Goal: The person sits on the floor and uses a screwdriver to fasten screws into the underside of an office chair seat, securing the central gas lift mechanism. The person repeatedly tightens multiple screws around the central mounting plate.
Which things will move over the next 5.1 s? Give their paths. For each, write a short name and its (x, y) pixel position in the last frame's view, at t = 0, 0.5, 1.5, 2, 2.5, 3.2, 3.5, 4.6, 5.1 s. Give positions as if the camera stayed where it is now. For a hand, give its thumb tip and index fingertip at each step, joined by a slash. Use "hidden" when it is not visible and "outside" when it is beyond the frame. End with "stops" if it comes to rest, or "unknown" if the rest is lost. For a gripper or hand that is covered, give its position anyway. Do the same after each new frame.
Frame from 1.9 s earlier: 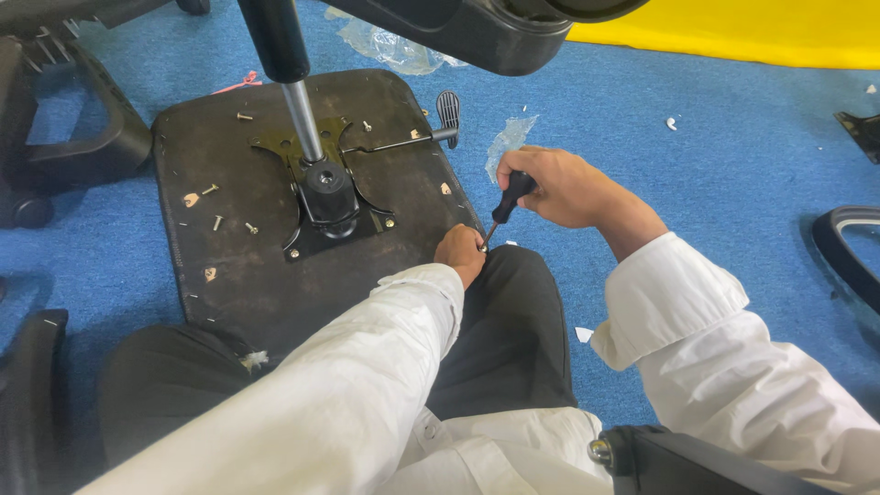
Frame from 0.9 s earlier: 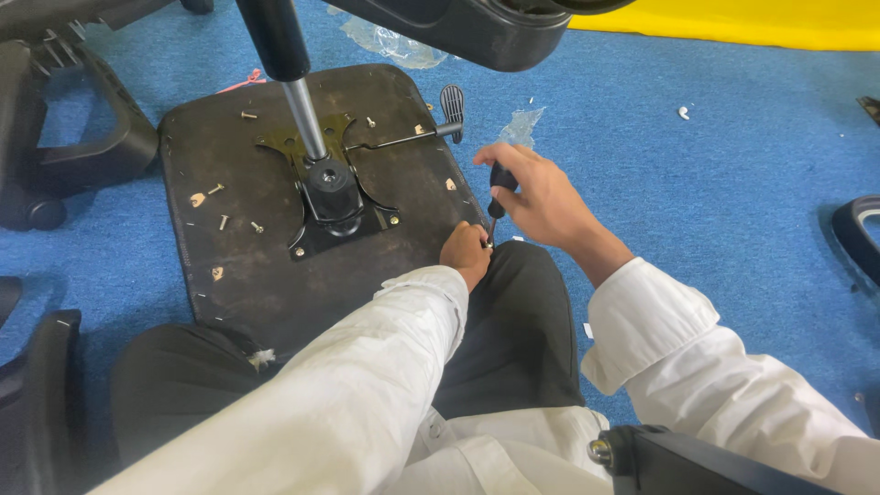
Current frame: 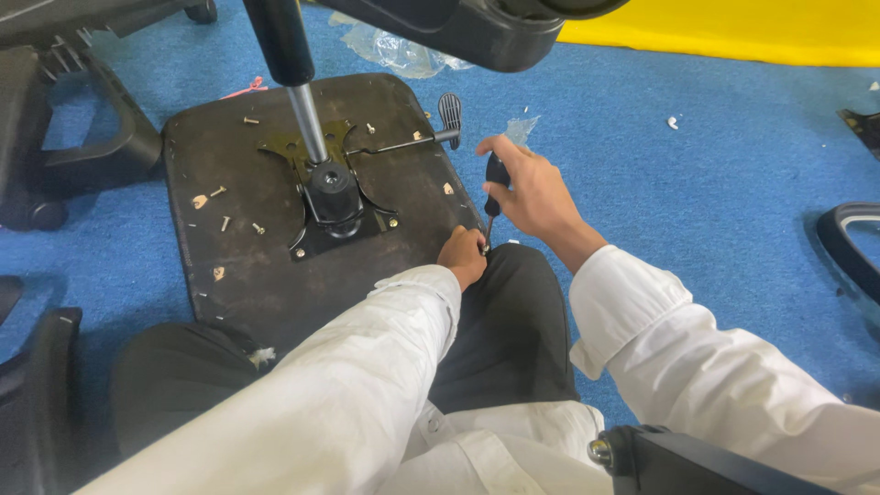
black-handled screwdriver: (494, 202) (491, 199) (513, 197) (512, 194) (517, 195) (499, 194) (501, 193) (510, 193) (482, 193)
left hand: (480, 255)/(482, 244) (481, 255)/(486, 238) (486, 260)/(491, 239) (487, 257)/(491, 236) (484, 252)/(487, 238) (487, 248)/(480, 239) (489, 245)/(481, 238) (486, 253)/(490, 240) (436, 254)/(431, 240)
right hand: (485, 189)/(484, 151) (486, 193)/(474, 138) (511, 184)/(522, 142) (504, 175)/(525, 138) (510, 179)/(535, 148) (491, 179)/(506, 140) (498, 181)/(502, 136) (511, 177)/(518, 138) (501, 153)/(516, 149)

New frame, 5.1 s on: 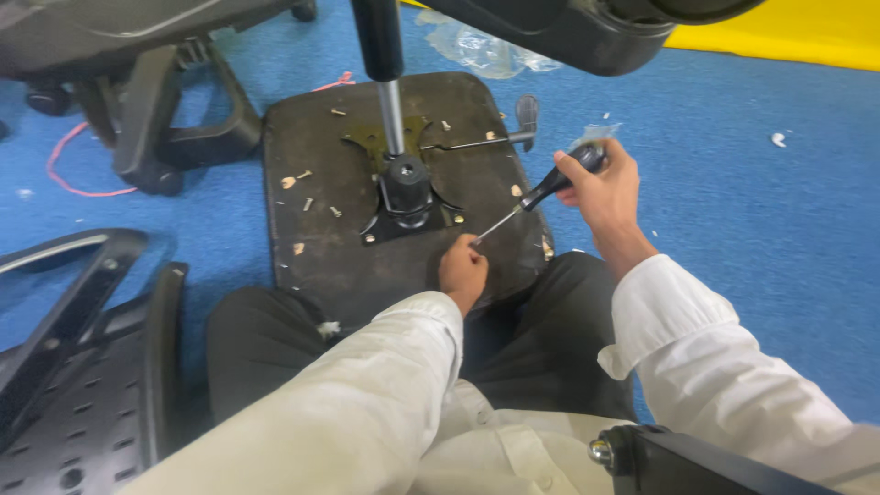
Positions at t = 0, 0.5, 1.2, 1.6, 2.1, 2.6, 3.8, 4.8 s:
black-handled screwdriver: (533, 198) (464, 234) (454, 242) (441, 230) stops
left hand: (481, 255)/(477, 242) (420, 266)/(407, 251) (397, 282)/(362, 259) (392, 272)/(319, 256) (350, 262)/(277, 248) (345, 263)/(270, 247) (347, 264)/(277, 237) (346, 259)/(278, 239)
right hand: (556, 159)/(572, 155) (486, 224)/(513, 201) (487, 230)/(501, 201) (515, 211)/(539, 192) (517, 217)/(539, 201) (519, 217)/(521, 221) (525, 199)/(551, 228) (527, 199)/(532, 214)

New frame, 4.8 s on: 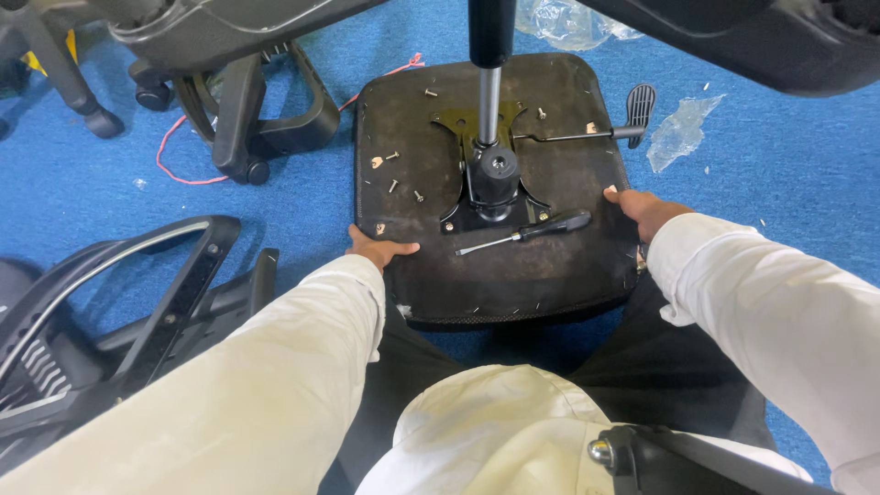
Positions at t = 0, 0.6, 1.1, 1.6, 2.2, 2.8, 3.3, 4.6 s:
black-handled screwdriver: (529, 232) (529, 232) (529, 232) (529, 232) (529, 232) (529, 232) (529, 232) (439, 226)
left hand: (413, 249)/(349, 227) (409, 241)/(345, 208) (409, 227)/(355, 192) (457, 255)/(392, 256) (467, 268)/(395, 283) (431, 237)/(364, 224) (433, 237)/(371, 250) (431, 189)/(420, 170)
right hand: (607, 191)/(610, 207) (605, 194)/(631, 212) (607, 198)/(627, 216) (595, 188)/(612, 205) (592, 193)/(600, 211) (582, 232)/(604, 265) (584, 226)/(576, 243) (478, 264)/(500, 244)

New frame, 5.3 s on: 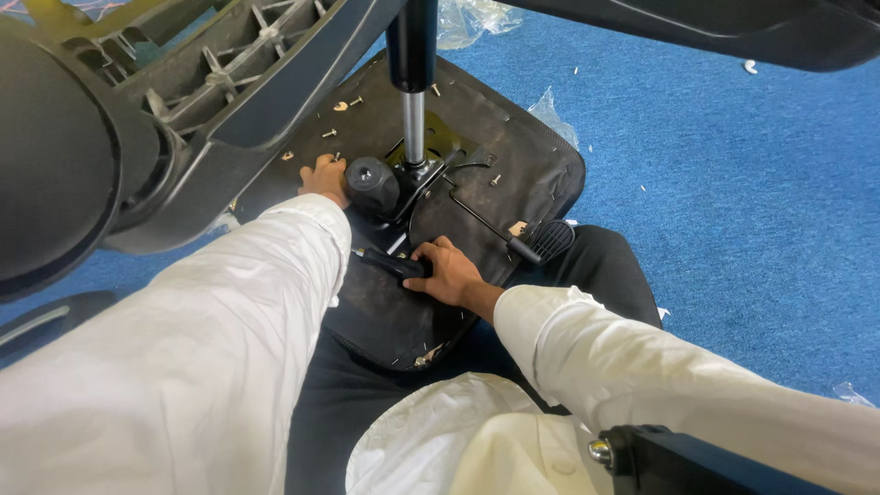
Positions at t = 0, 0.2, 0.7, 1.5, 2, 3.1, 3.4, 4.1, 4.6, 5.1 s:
black-handled screwdriver: (380, 258) (383, 262) (424, 281) (543, 360) (577, 415) (555, 439) (550, 426) (535, 461) (527, 413) (523, 469)
small silver screw: (337, 157) (352, 178) (394, 238) (485, 367) (500, 358) (487, 353) stops
left hand: (346, 194)/(348, 165) (344, 190)/(340, 173) (352, 235)/(353, 230) (481, 305)/(475, 298) stops
right hand: (407, 286)/(415, 260) (409, 285)/(418, 260) (451, 272)/(454, 252) (515, 239)/(532, 213) (527, 264)/(545, 240) (516, 275)/(537, 250) (513, 269)/(540, 248) (494, 272)/(494, 226) (499, 264)/(502, 203) (490, 270)/(485, 202)

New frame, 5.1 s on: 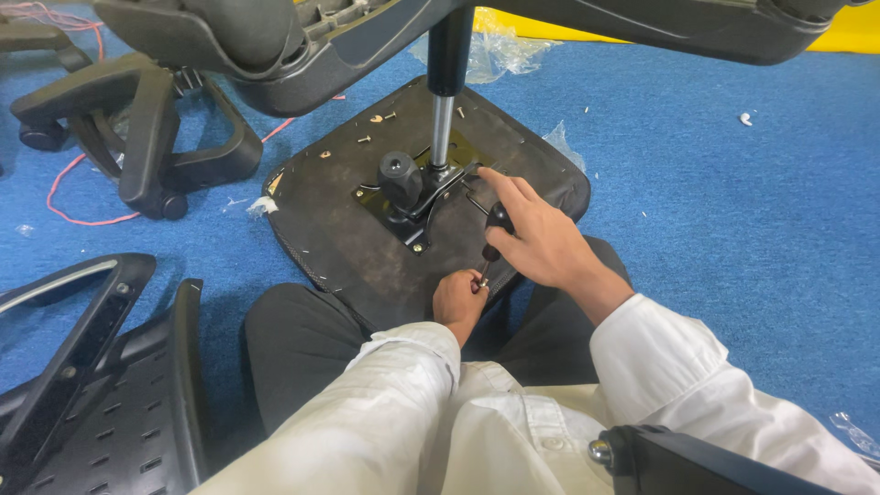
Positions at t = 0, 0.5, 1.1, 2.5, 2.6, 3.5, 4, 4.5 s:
right hand: (489, 230)/(488, 174) (476, 235)/(471, 197) (482, 246)/(489, 198) (483, 253)/(475, 185) (484, 246)/(475, 178) (483, 253)/(478, 182) (486, 236)/(488, 180) (496, 231)/(489, 188)

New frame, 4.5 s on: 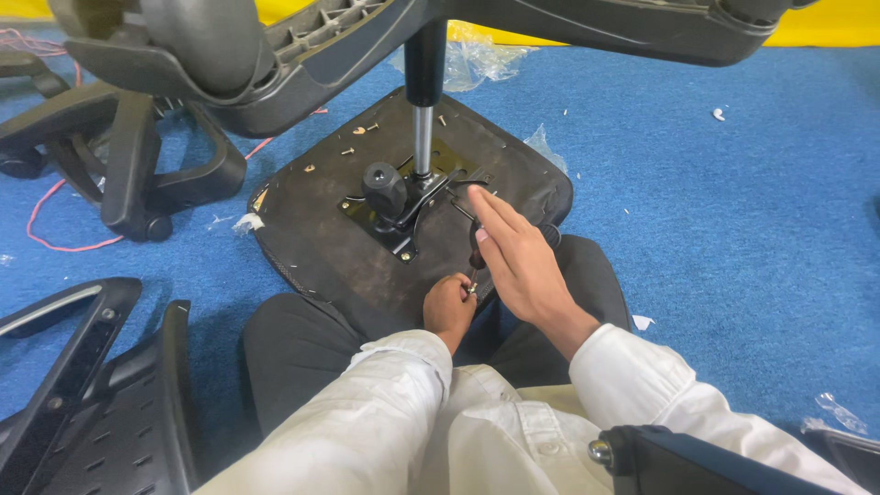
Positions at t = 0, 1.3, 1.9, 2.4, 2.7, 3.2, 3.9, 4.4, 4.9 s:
right hand: (479, 236)/(469, 194) (489, 229)/(487, 190) (475, 237)/(474, 201) (469, 248)/(470, 200) (475, 250)/(460, 203) (479, 229)/(478, 184) (483, 233)/(486, 193) (478, 240)/(474, 195) (480, 240)/(481, 201)

